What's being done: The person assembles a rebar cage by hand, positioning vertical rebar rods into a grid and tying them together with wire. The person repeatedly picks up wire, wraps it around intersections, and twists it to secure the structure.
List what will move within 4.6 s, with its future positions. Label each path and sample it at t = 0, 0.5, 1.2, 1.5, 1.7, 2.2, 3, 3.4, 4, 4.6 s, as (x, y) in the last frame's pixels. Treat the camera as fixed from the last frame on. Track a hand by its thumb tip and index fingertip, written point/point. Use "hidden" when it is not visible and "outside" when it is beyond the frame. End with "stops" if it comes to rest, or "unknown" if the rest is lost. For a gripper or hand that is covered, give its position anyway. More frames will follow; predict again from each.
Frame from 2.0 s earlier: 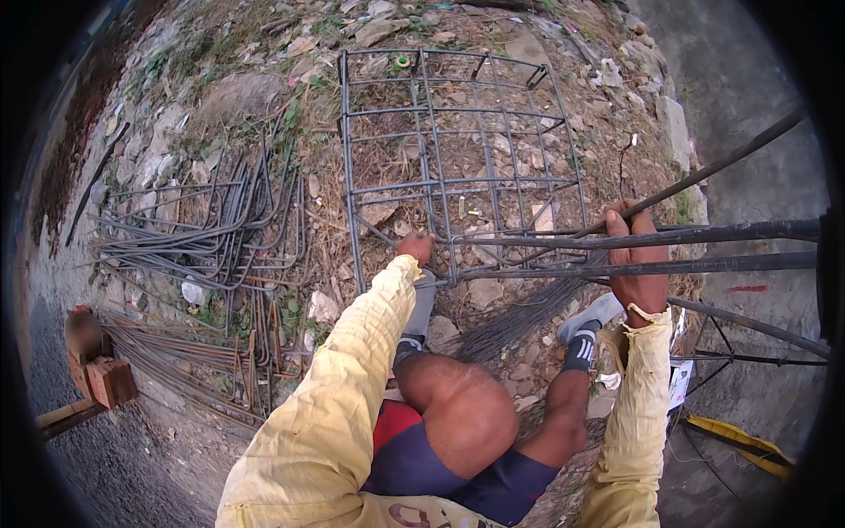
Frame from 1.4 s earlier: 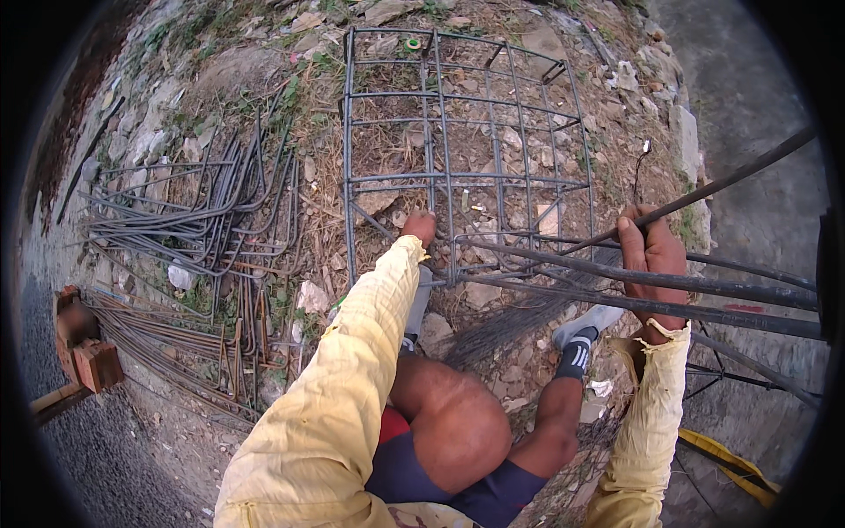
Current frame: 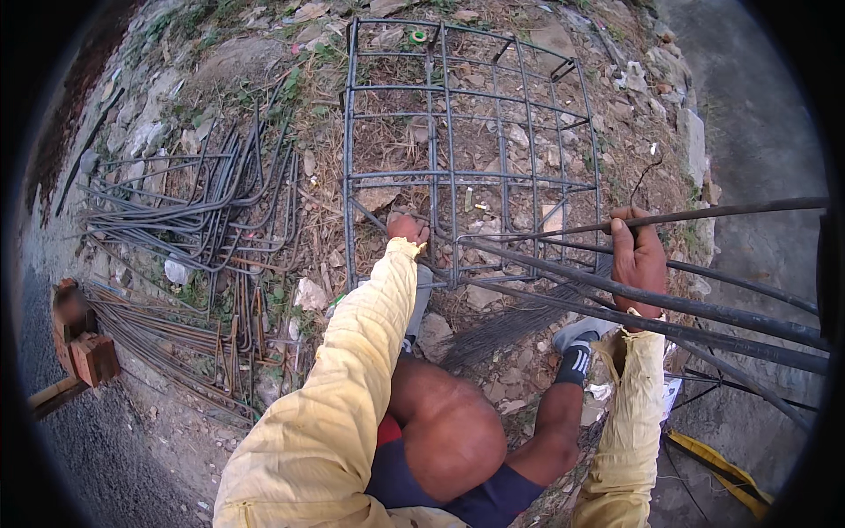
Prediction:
long brown rebar rod: (660, 219) (655, 230) (649, 231) (651, 228) (642, 217) (640, 226) (643, 233) (641, 232) (646, 225) (638, 247)
left hand: (427, 233)/(419, 228) (423, 228)/(411, 224) (424, 235)/(414, 231) (400, 217)/(406, 215) (392, 213)/(398, 213) (383, 225)/(383, 218) (384, 220)/(379, 219) (380, 227)/(375, 219) (383, 220)/(381, 218) (373, 220)/(372, 213)
right hand: (620, 223)/(618, 217) (613, 230)/(611, 223) (612, 230)/(610, 223) (607, 228)/(607, 223) (603, 224)/(602, 214) (602, 228)/(599, 221) (608, 227)/(605, 223) (604, 229)/(601, 223) (602, 232)/(599, 230) (611, 245)/(609, 241)

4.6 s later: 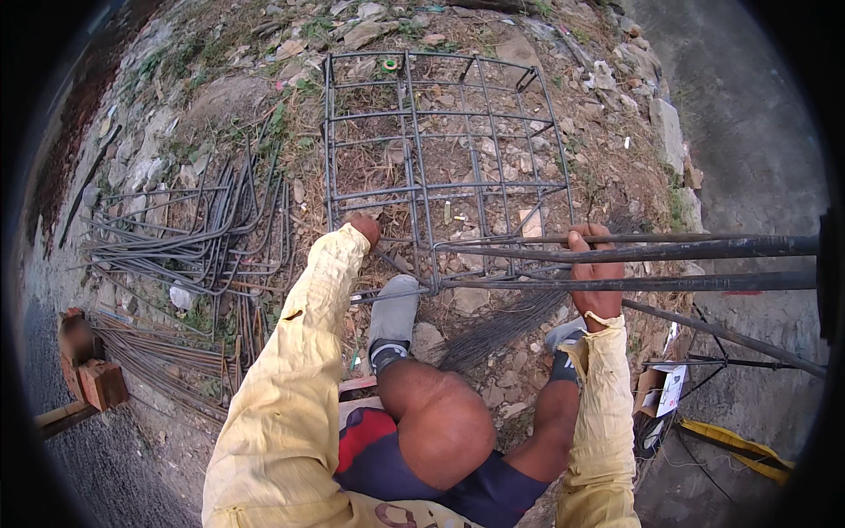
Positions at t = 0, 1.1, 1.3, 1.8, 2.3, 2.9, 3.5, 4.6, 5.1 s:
long brown rebar rod: (614, 239) (598, 186) (593, 180) (598, 172) (626, 155) (605, 215) (599, 207) (551, 72) (534, 130)
thin bent tie wire: hidden (578, 157) (568, 150) (533, 173) (551, 186) (572, 203) (563, 185) hidden hidden
left hand: (370, 241)/(369, 235) (374, 209)/(373, 203) (374, 209)/(373, 203) (407, 230)/(403, 215) (382, 229)/(380, 224) (409, 236)/(409, 237) (403, 223)/(398, 222) (457, 233)/(461, 217) unknown
right hand: (576, 235)/(576, 232) (546, 198)/(549, 193) (544, 198)/(547, 192) (541, 211)/(548, 199) (552, 214)/(557, 209) (552, 225)/(557, 223) (545, 214)/(551, 210) (535, 220)/(545, 204) (531, 229)/(537, 214)

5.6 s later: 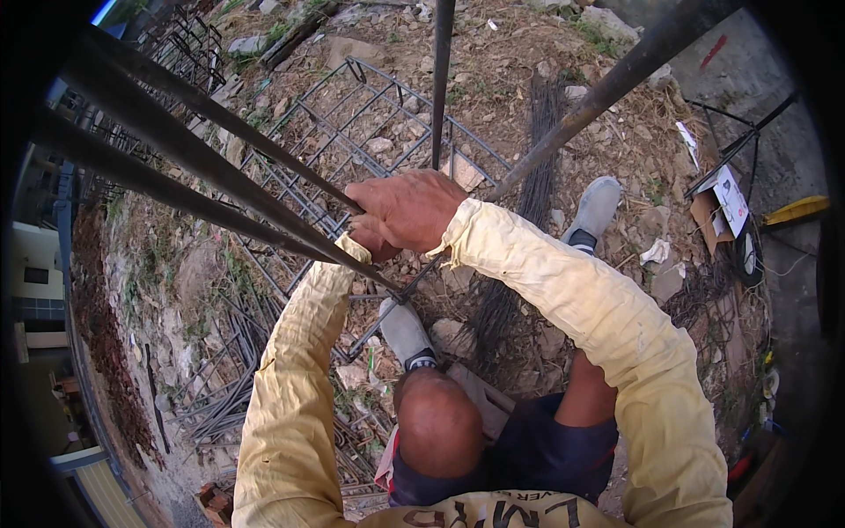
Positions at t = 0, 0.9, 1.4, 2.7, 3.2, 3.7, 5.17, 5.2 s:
long brown rebar rod: (284, 158) (282, 181) (280, 178) (271, 210) (270, 194) (265, 226) (273, 223) (273, 224)
right hand: (361, 223)/(363, 203) (360, 233)/(363, 210) (450, 254)/(447, 235) (434, 252)/(435, 252) (414, 234)/(407, 239) (410, 232)/(405, 235) (406, 237)/(408, 240) (406, 240)/(408, 243)

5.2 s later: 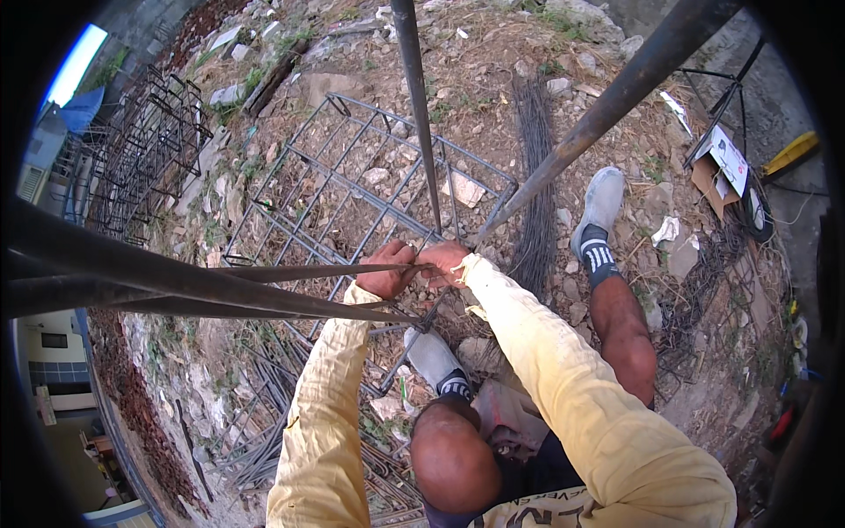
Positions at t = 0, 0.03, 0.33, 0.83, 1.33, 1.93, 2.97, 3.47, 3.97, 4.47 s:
long brown rebar rod: (284, 273) (284, 274) (278, 277) (278, 278) (300, 287) (279, 281) (272, 247) (268, 237) (260, 202) (271, 246)
left hand: (415, 270)/(407, 261) (415, 270)/(406, 262) (410, 271)/(402, 263) (408, 275)/(404, 267) (415, 271)/(412, 261) (413, 275)/(414, 263) (410, 272)/(405, 269) (412, 267)/(406, 254) (409, 262)/(410, 239) (411, 269)/(411, 255)
right hand: (417, 265)/(419, 269) (418, 268)/(420, 271) (426, 276)/(423, 272) (423, 279)/(422, 269) (424, 274)/(428, 263) (419, 273)/(423, 269) (417, 281)/(417, 268) (404, 285)/(416, 272) (397, 286)/(415, 273) (416, 276)/(420, 269)

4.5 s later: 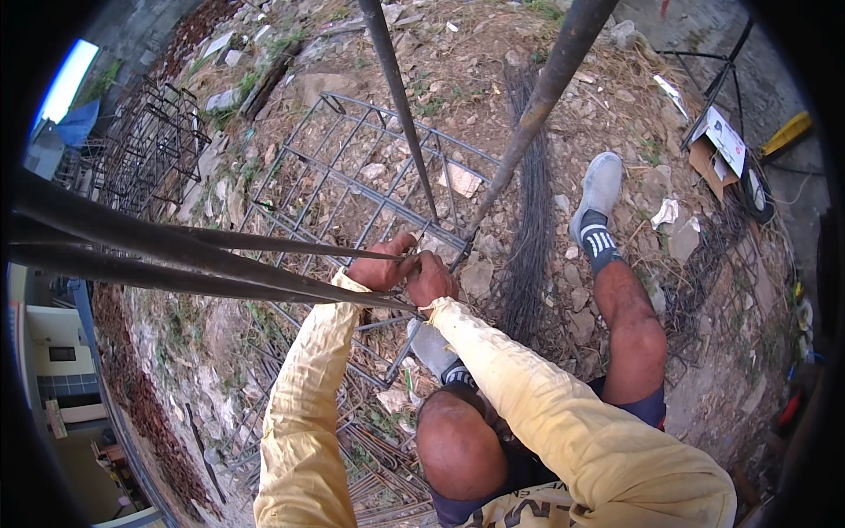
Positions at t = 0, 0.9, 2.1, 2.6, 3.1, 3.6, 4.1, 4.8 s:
long brown rebar rod: (271, 244) (272, 239) (263, 240) (268, 230) (293, 233) (302, 247) (262, 250) (362, 161)
left hand: (409, 260)/(408, 247) (411, 258)/(414, 254) (407, 261)/(409, 255) (409, 258)/(410, 253) (406, 255)/(408, 254) (399, 256)/(396, 259) (392, 257)/(393, 260) (416, 249)/(414, 247)
right hand: (415, 267)/(419, 261) (421, 264)/(430, 264) (424, 257)/(425, 249) (416, 261)/(421, 256) (494, 322)/(498, 315) (719, 306)/(714, 302) (620, 352)/(620, 350) (614, 307)/(607, 299)

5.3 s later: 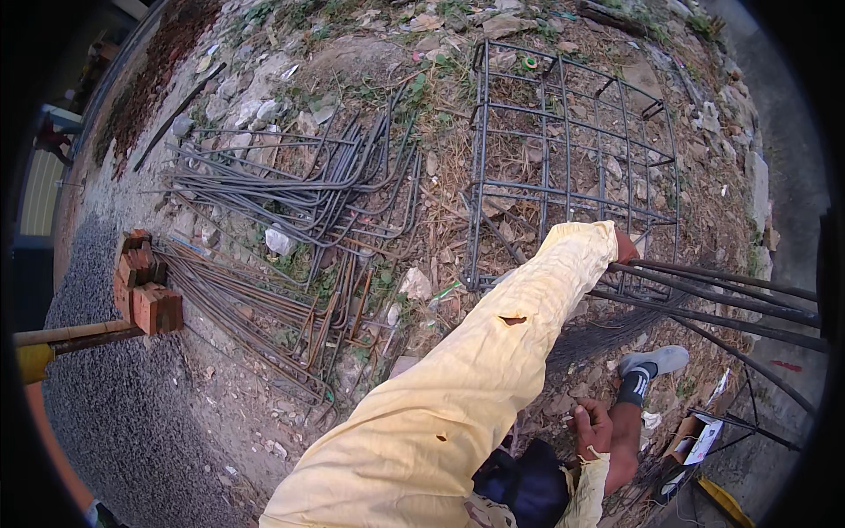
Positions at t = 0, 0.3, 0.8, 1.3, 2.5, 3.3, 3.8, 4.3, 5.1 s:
long brown rebar rod: (720, 276) (716, 274) (650, 249) (635, 239) (605, 141) (623, 138) (606, 162) (604, 179) (605, 153)
left hand: (621, 266)/(628, 263) (627, 270)/(631, 266) (619, 257)/(619, 258) (619, 257)/(619, 254) (599, 242)/(596, 241) (606, 252)/(603, 253) (603, 247)/(600, 250) (598, 236)/(595, 240) (588, 219)/(588, 224)
right hand: (579, 408)/(578, 403) (523, 426)/(546, 408) (479, 456)/(518, 434) (493, 471)/(511, 461) (478, 503)/(474, 501) (538, 500)/(536, 500) (536, 472)/(537, 470) (502, 449)/(500, 448) (486, 490)/(483, 487)

